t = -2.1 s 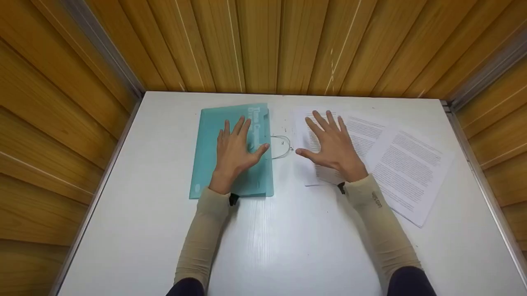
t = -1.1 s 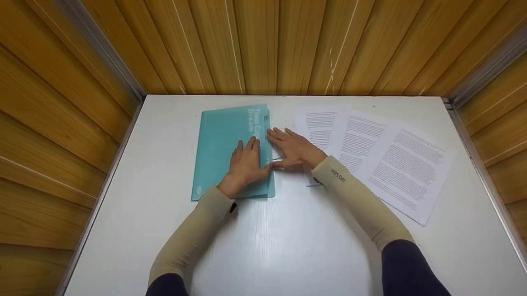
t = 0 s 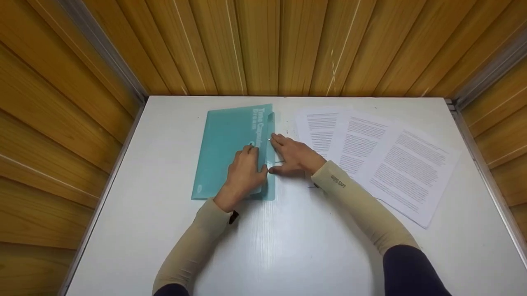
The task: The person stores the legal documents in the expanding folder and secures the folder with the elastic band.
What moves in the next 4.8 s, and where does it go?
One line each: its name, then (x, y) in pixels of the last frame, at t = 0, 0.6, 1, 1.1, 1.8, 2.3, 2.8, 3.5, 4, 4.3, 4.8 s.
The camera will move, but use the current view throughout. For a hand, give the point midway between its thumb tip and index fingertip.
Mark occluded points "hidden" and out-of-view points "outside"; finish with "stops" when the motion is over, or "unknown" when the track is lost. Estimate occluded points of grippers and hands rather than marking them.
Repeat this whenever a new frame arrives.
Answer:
left hand: (266, 159) (258, 160) (260, 164) (260, 165) (260, 163) (244, 154) (230, 148) (230, 146) (236, 148) stops
right hand: (274, 156) (275, 157) (276, 157) (276, 158) (275, 158) (275, 157) (274, 157) (276, 157) (278, 154) (289, 151) (316, 152)

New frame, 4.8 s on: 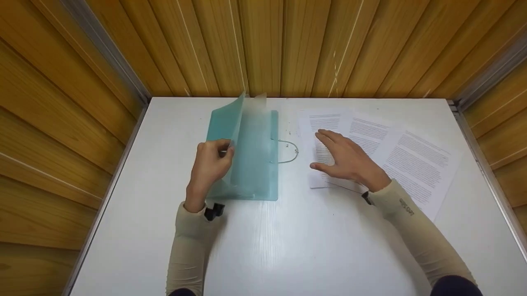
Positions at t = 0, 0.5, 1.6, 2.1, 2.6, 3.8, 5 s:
printed white document: (414, 173) (414, 173) (414, 173) (414, 173) (412, 173) (411, 172) (401, 165)
right hand: (318, 152) (352, 149) (427, 163) (445, 176) (443, 182) (454, 181) (440, 175)

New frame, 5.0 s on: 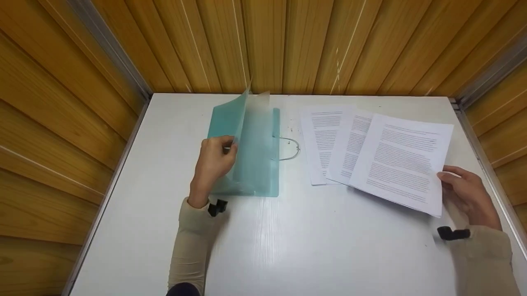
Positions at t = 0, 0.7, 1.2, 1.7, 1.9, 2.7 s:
printed white document: (403, 162) (388, 153) (377, 147) (367, 144) (362, 141) hidden

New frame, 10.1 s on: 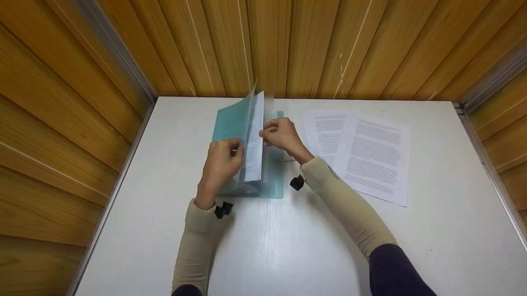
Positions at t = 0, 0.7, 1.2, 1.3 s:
right hand: (265, 134) (279, 132) (296, 131) unknown

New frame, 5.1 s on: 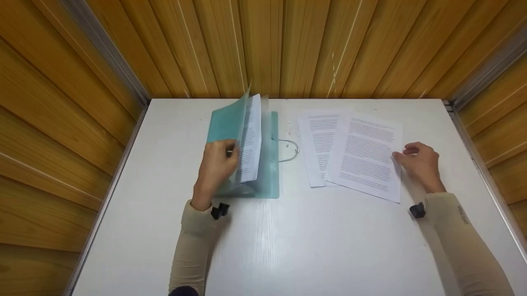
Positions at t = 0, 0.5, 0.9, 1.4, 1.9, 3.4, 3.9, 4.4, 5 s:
printed white document: (367, 156) (368, 156) (368, 156) (369, 155) (370, 156) (363, 148) (355, 145) (348, 142) hidden
right hand: (404, 153) (402, 156) (401, 156) (404, 155) (408, 156) (400, 153) (392, 150) (386, 147) unknown

